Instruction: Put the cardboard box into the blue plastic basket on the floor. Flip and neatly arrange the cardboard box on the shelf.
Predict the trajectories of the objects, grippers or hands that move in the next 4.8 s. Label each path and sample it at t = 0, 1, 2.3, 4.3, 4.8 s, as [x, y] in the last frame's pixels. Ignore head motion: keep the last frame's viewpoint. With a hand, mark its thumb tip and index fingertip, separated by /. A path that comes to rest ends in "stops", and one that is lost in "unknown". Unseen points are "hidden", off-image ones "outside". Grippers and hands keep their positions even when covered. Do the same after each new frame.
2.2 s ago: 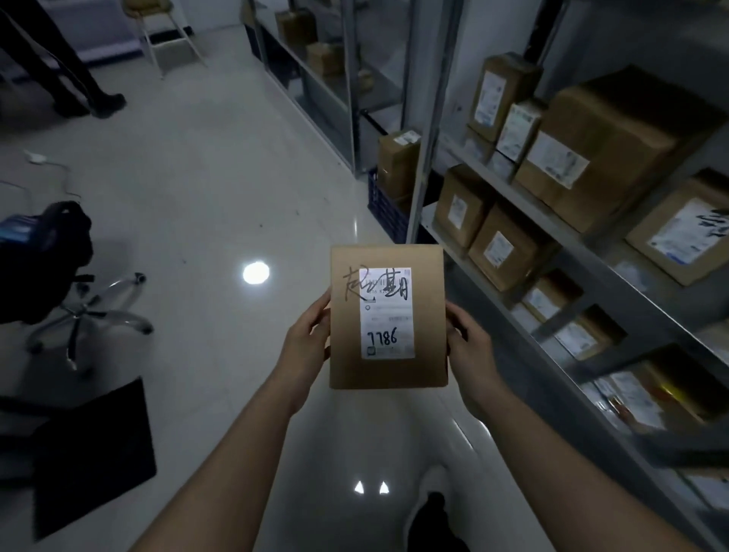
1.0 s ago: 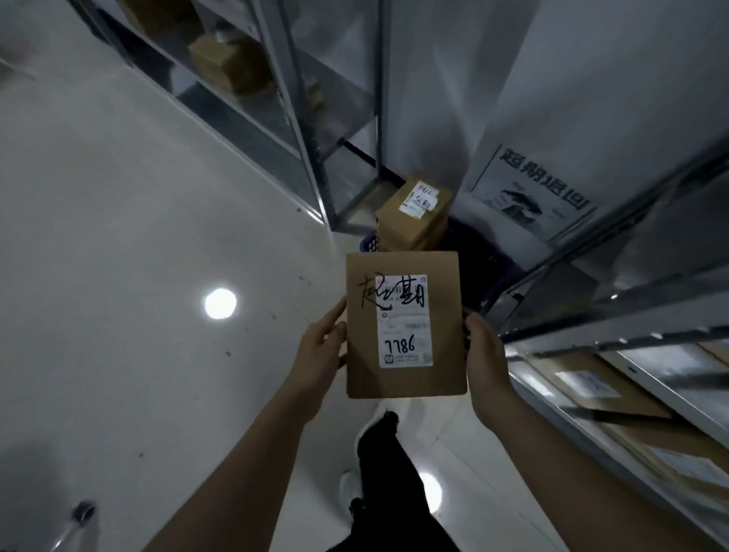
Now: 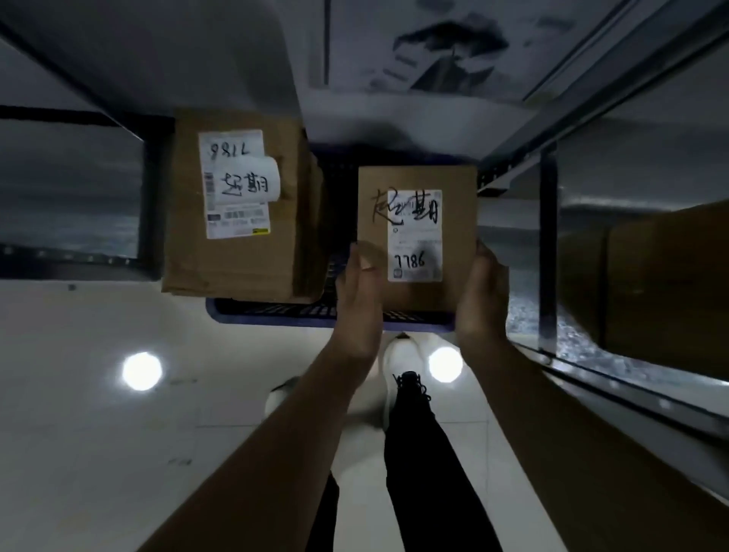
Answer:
flat cardboard box with white label marked 7786: [417, 237] [388, 252] hidden hidden hidden
left hand: [364, 243]/[363, 244] [382, 247]/[378, 237] unknown
right hand: [476, 250]/[455, 252] [424, 239]/[425, 220] unknown

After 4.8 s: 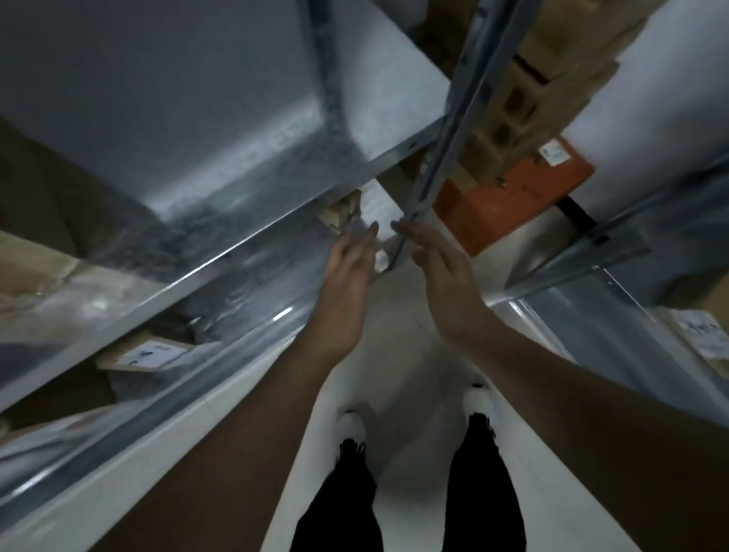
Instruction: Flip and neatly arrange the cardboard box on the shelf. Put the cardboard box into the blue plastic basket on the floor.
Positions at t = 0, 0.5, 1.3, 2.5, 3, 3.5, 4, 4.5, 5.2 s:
small cardboard box with purple tape and peeling label: [339, 211] [339, 211] [341, 224] [327, 239] [326, 240] [325, 240] [323, 242] [318, 250] [305, 419]
left hand: [363, 239]/[376, 215] [349, 218]/[342, 202] [334, 240]/[318, 215] [311, 257]/[323, 268] [307, 258]/[308, 246] [303, 260]/[315, 259] [299, 265]/[305, 248] [293, 271]/[299, 254] [279, 485]/[285, 442]
right hand: [418, 250]/[396, 229] [370, 210]/[356, 196] [361, 219]/[349, 204] [346, 223]/[336, 223] [347, 228]/[338, 221] [350, 234]/[339, 223] [346, 229]/[335, 223] [338, 235]/[326, 231] [324, 384]/[299, 390]

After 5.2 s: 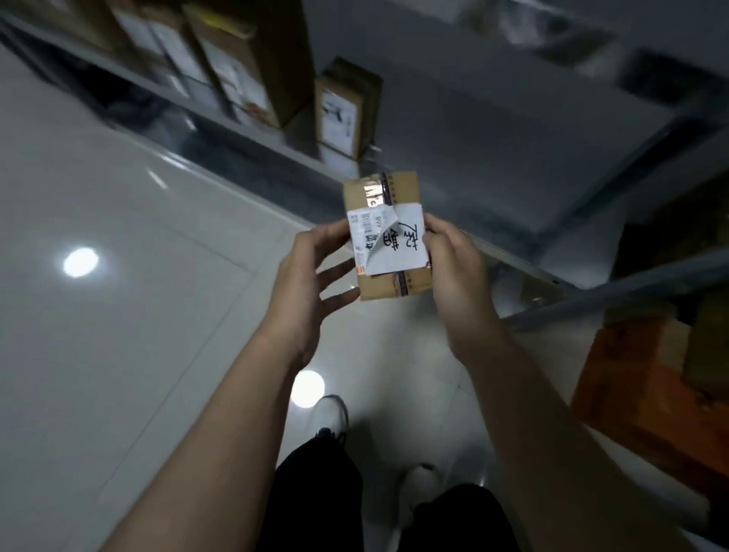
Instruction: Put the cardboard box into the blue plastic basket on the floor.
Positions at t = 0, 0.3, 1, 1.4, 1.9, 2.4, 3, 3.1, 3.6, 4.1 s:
small cardboard box with purple tape and peeling label: [388, 236] [0, 188] hidden outside outside outside outside outside outside outside
left hand: [322, 231]/[359, 224] outside unknown
right hand: [434, 236]/[414, 215] [128, 170]/[109, 117] unknown

